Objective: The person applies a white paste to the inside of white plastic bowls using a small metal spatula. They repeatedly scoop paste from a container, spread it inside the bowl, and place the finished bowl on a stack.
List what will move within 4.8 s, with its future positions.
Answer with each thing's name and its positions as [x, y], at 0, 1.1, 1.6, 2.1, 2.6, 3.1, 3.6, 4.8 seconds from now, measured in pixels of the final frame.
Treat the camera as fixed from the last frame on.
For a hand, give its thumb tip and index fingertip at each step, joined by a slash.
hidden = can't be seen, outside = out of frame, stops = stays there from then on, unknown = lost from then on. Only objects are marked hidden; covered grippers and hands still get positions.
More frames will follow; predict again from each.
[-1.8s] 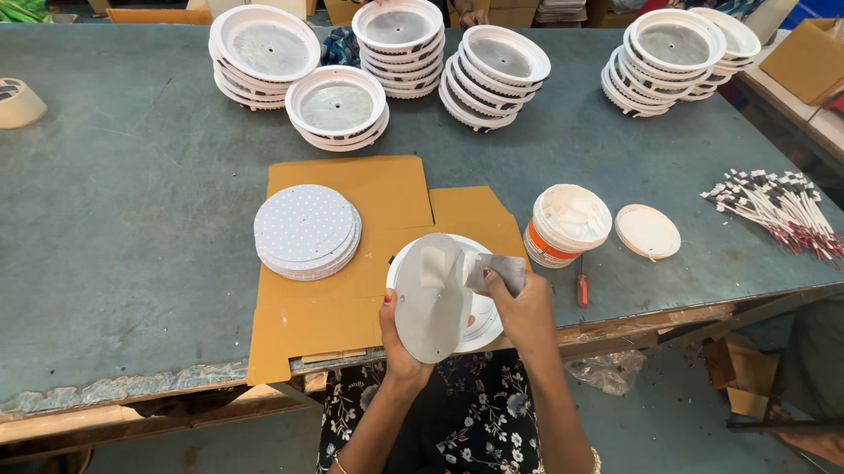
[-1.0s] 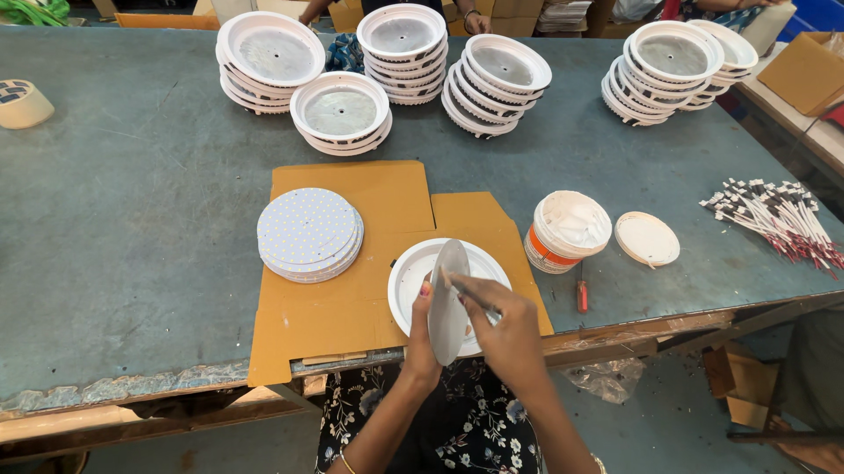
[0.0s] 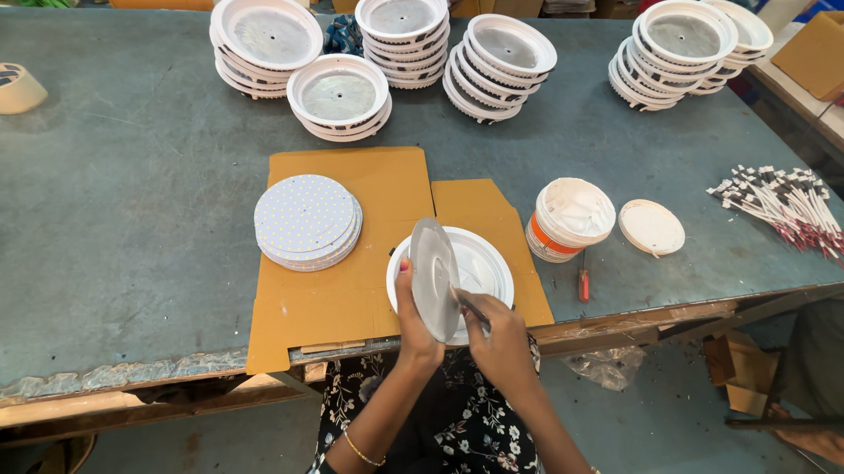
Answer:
metal spatula: [472, 309] [457, 308] [448, 277] [477, 261] [473, 280] [461, 305] [424, 312] [449, 359]
round LED plate: [434, 279] [429, 272] [432, 272] [437, 283] [422, 287] [423, 295] [432, 296] [417, 293]
left hand: [399, 269]/[429, 253] [398, 274]/[424, 253] [391, 268]/[427, 248] [389, 270]/[433, 249] [372, 274]/[417, 251] [372, 281]/[422, 263] [383, 273]/[436, 262] [358, 268]/[407, 249]
right hand: [468, 310]/[458, 289] [461, 315]/[446, 292] [456, 280]/[437, 261] [481, 262]/[464, 242] [477, 284]/[463, 267] [471, 308]/[453, 294] [440, 320]/[419, 294] [461, 371]/[447, 333]

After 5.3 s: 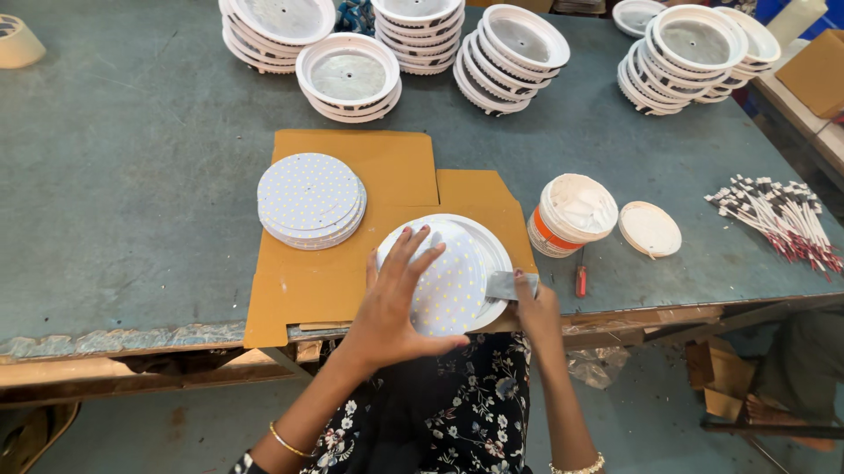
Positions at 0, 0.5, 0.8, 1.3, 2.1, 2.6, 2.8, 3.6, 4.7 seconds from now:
metal spatula: [512, 286] [500, 282] [500, 282] [500, 282] [500, 282] [500, 282] [518, 280] [585, 266] [489, 245]
round LED plate: [435, 278] [403, 280] [377, 277] [323, 264] [280, 258] [407, 258] [434, 258] [432, 271] outside
white plastic bowl: [472, 266] [472, 266] [472, 266] [472, 266] [472, 266] [472, 266] [472, 266] [448, 265] outside
red-handled screwdriver: [580, 276] [577, 269] [655, 283] [377, 315] [564, 268] [575, 270] [578, 263] stops
white plastic bowl: [347, 71] [347, 71] [347, 71] [347, 71] [347, 71] [347, 71] [347, 71] [347, 71] [338, 55]
left hand: [463, 346]/[437, 247] [441, 344]/[430, 248] [421, 336]/[402, 241] [378, 321]/[353, 230] [344, 302]/[297, 222] [450, 305]/[430, 223] [472, 308]/[462, 230] [387, 266]/[380, 258] [310, 73]/[283, 78]
right hand: [520, 272]/[512, 297] [575, 283]/[594, 280] [656, 283]/[676, 286] [409, 321]/[404, 299] [550, 277]/[568, 271] [563, 275]/[572, 283] [530, 280]/[528, 293] [612, 281]/[601, 281] [502, 258]/[514, 247]

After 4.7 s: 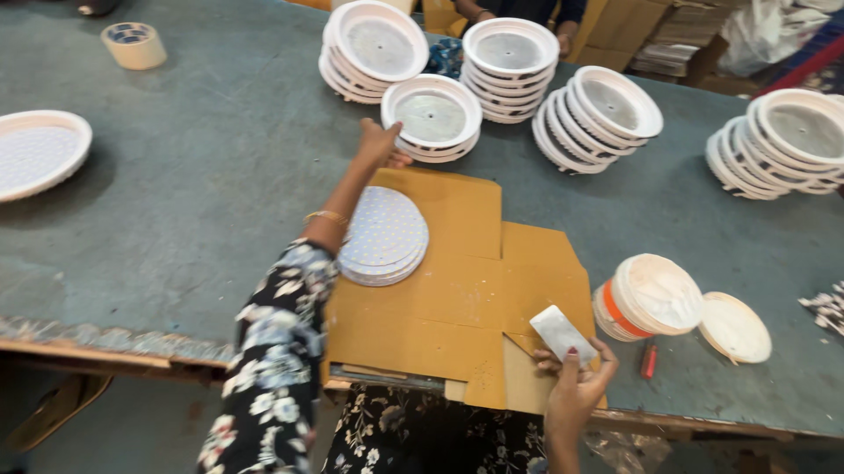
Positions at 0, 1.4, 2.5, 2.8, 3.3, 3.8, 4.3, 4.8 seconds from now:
metal spatula: [563, 337] [657, 299] [730, 285] [695, 275] [527, 336] [578, 354] [574, 326] [546, 393]
white plastic bowl: [431, 112] [517, 361] [497, 340] [518, 347] [514, 348] [525, 356] [555, 380] [553, 370]
left hand: [400, 123]/[372, 123] [439, 334]/[426, 336] [436, 279]/[452, 280] [458, 292]/[475, 286] [460, 294]/[472, 286] [475, 305]/[484, 289] [533, 340]/[531, 307] [528, 311]/[534, 291]
right hand: [572, 350]/[585, 340] [653, 300]/[638, 288] [726, 276]/[710, 265] [704, 269]/[694, 253] [529, 359]/[515, 331] [573, 345]/[576, 341] [564, 322]/[562, 322] [549, 393]/[525, 364]

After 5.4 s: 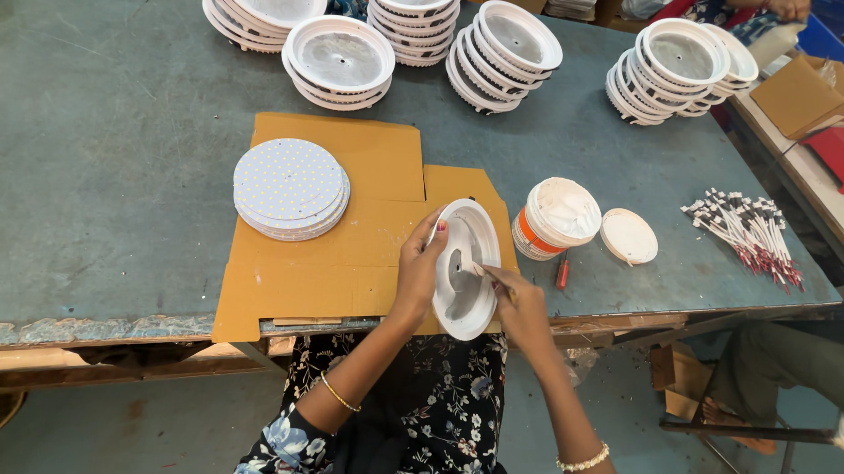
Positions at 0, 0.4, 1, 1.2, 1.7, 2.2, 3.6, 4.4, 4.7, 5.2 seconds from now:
metal spatula: [491, 275] [485, 320] [490, 286] [482, 318] [475, 282] [487, 241] [460, 322] [460, 286] [481, 314] [491, 305]
white plastic bowl: [464, 269] [465, 259] [445, 259] [444, 261] [441, 281] [440, 285] [425, 278] [433, 279] [431, 278] [431, 272]
left hand: [443, 225]/[450, 210] [454, 250]/[454, 226] [441, 249]/[442, 225] [439, 249]/[440, 225] [437, 257]/[437, 233] [430, 260]/[431, 233] [411, 251]/[420, 231] [412, 253]/[418, 232] [411, 252]/[417, 230] [407, 248]/[419, 230]
right hand: [499, 285]/[487, 264] [481, 322]/[479, 314] [491, 290]/[480, 269] [482, 324]/[471, 307] [479, 285]/[477, 270] [476, 239]/[481, 240] [467, 325]/[443, 307] [465, 295]/[447, 278] [481, 321]/[462, 306] [495, 310]/[479, 293]

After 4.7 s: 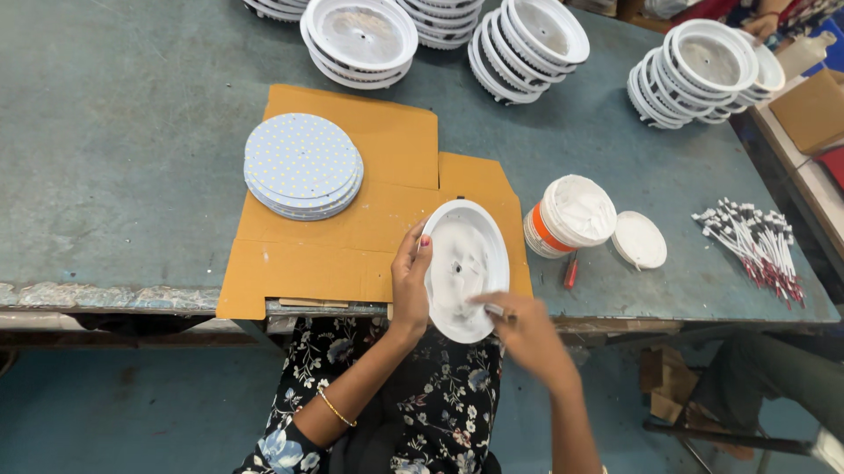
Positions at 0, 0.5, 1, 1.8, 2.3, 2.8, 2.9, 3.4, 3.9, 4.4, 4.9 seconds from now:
metal spatula: [492, 309] [501, 301] [465, 307] [496, 242] [508, 246] [493, 265] [492, 265] [509, 251] [432, 257] [469, 265] [495, 244]
white plastic bowl: [464, 270] [470, 258] [486, 244] [538, 250] stops
round LED plate: [301, 157] [301, 157] [301, 157] [297, 158] [309, 113] [426, 257] [434, 256] [420, 254] [416, 260] [424, 259] [464, 265]
left hand: [426, 242]/[432, 220] [422, 238]/[435, 220] [424, 243]/[434, 224] [360, 162]/[300, 111] [370, 114]/[310, 60] [345, 222]/[416, 207] [356, 226]/[426, 215] [340, 233]/[413, 220] [353, 250]/[403, 231] [379, 261]/[421, 245] [455, 289]/[461, 227]
right hand: [491, 316]/[473, 300] [505, 306]/[490, 288] [459, 306]/[463, 308] [504, 238]/[495, 229] [520, 244]/[507, 232] [507, 275]/[502, 252] [504, 278]/[498, 256] [523, 262]/[516, 240] [428, 280]/[436, 241] [472, 271]/[468, 263] [492, 242]/[485, 239]

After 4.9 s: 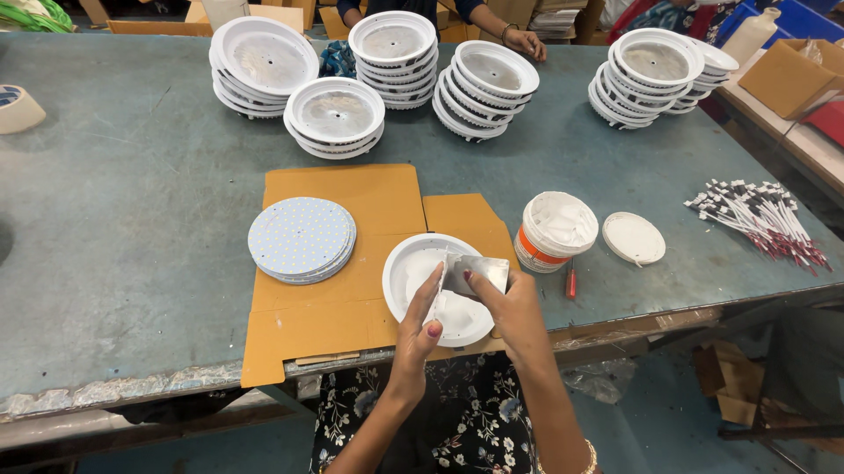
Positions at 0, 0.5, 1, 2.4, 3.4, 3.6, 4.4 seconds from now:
metal spatula: [475, 275] [476, 283] [445, 351] [480, 322] [489, 295] [470, 307] [455, 339]
left hand: [435, 323]/[439, 267] [432, 303]/[440, 262] [390, 273]/[430, 265] [391, 291]/[428, 275] [426, 322]/[425, 272] [414, 317]/[431, 283] [395, 305]/[428, 280]
right hand: [470, 274]/[466, 273] [463, 290]/[466, 279] [451, 348]/[433, 328] [477, 326]/[466, 307] [482, 299]/[481, 297] [464, 308]/[466, 298] [461, 346]/[445, 317]

